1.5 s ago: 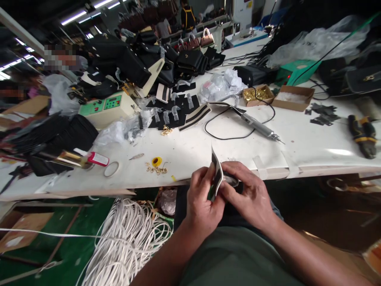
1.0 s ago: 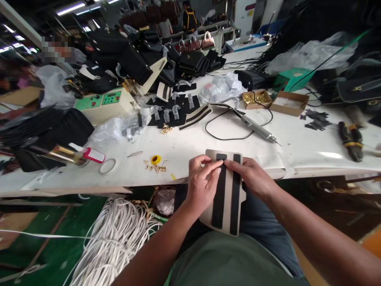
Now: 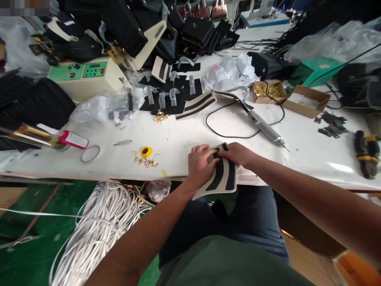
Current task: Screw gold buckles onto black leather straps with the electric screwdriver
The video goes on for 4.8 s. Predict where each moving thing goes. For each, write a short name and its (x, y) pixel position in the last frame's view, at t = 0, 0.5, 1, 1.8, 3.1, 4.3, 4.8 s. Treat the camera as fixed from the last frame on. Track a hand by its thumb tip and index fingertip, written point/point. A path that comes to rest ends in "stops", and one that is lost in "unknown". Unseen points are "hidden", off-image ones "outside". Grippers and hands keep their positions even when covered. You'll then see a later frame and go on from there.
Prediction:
beige and black striped leather panel: (220, 172) (220, 171) (218, 167) (214, 168) (228, 170) (226, 174) (227, 170)
right hand: (219, 154)/(223, 158) (219, 155)/(224, 156) (220, 152)/(225, 149) (283, 123)/(282, 123) (218, 155)/(221, 157) stops

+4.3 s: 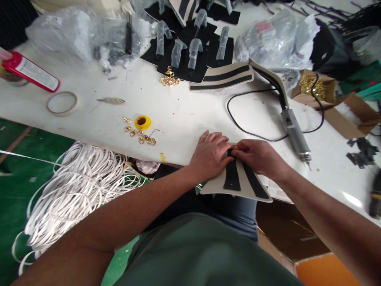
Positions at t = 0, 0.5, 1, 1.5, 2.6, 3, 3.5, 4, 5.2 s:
silver electric screwdriver: (296, 134) (296, 134) (296, 134) (295, 127) (301, 121) (298, 121) (298, 122) (297, 123) (290, 118)
right hand: (233, 152)/(236, 156) (232, 153)/(235, 156) (244, 144)/(241, 149) (291, 137)/(292, 137) (256, 134)/(262, 143) (250, 135)/(257, 140) (250, 141)/(257, 142) (250, 148)/(256, 139) (244, 142)/(254, 139)

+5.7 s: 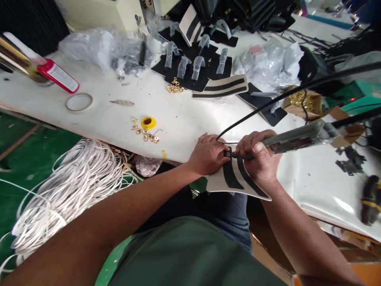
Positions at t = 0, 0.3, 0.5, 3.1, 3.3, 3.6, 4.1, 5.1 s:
beige and black striped leather panel: (234, 175) (236, 174) (236, 175) (230, 175) (230, 171) (230, 169) (231, 162) (232, 164)
silver electric screwdriver: (289, 141) (291, 138) (290, 137) (271, 135) (274, 136) (275, 139) outside (294, 160)
right hand: (252, 145)/(257, 147) (254, 143)/(259, 144) (253, 142)/(258, 144) (238, 137)/(243, 141) (242, 141)/(242, 143) (241, 149)/(244, 149) outside (277, 177)/(275, 166)

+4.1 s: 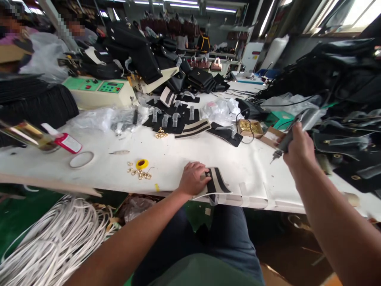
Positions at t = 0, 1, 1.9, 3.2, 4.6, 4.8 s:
beige and black striped leather panel: (213, 181) (215, 183) (200, 219) (148, 235) (205, 242) (206, 241)
silver electric screwdriver: (293, 134) (245, 165) (247, 170) stops
left hand: (209, 178)/(208, 173) (209, 178)/(208, 173) (190, 219)/(180, 192) (143, 244)/(151, 231) (198, 247)/(198, 240) (201, 255)/(199, 242)
right hand: (290, 124)/(284, 132) (242, 181)/(243, 175) (204, 226)/(194, 210) (150, 189)/(157, 188) (199, 233)/(194, 232) (204, 229)/(199, 229)

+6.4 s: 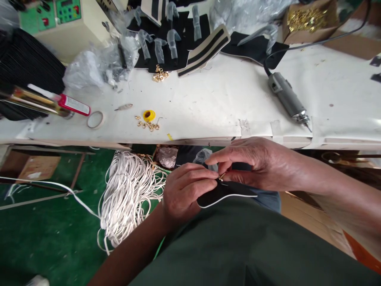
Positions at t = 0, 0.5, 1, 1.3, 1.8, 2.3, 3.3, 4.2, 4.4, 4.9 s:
beige and black striped leather panel: (225, 193) (223, 192) (223, 188) (224, 192) (222, 182) (209, 151) (211, 146) (211, 141) (212, 143) (215, 144)
left hand: (220, 194)/(220, 187) (221, 195)/(220, 188) (219, 190)/(217, 187) (219, 194)/(218, 189) (215, 183)/(217, 181) (220, 127)/(219, 125) (218, 121)/(220, 112) (218, 118)/(219, 114) (217, 119)/(219, 115) (219, 121)/(220, 115)
right hand: (225, 181)/(205, 170) (225, 183)/(228, 182) (229, 198)/(220, 178) (228, 189)/(220, 181) (226, 181)/(218, 177) (226, 126)/(228, 134) (223, 116)/(227, 119) (315, 80)/(309, 83) (314, 66)/(314, 64) (314, 65)/(316, 70)

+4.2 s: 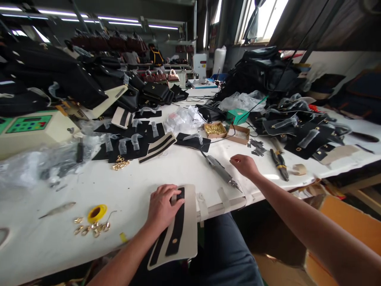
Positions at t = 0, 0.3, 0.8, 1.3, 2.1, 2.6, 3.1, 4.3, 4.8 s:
beige and black striped leather panel: (177, 226) (178, 229) (181, 230) (184, 230) (187, 233) (184, 230) (185, 227) (187, 235) (189, 231)
silver electric screwdriver: (222, 171) (222, 171) (222, 171) (222, 171) (222, 171) (222, 171) (218, 167) (191, 170) (190, 171)
right hand: (231, 160)/(230, 160) (228, 150)/(229, 149) (228, 149)/(231, 151) (220, 149)/(221, 150) (182, 197)/(186, 198) (182, 190)/(184, 193) (216, 170)/(219, 172) (172, 181)/(179, 183) (172, 185)/(179, 186)

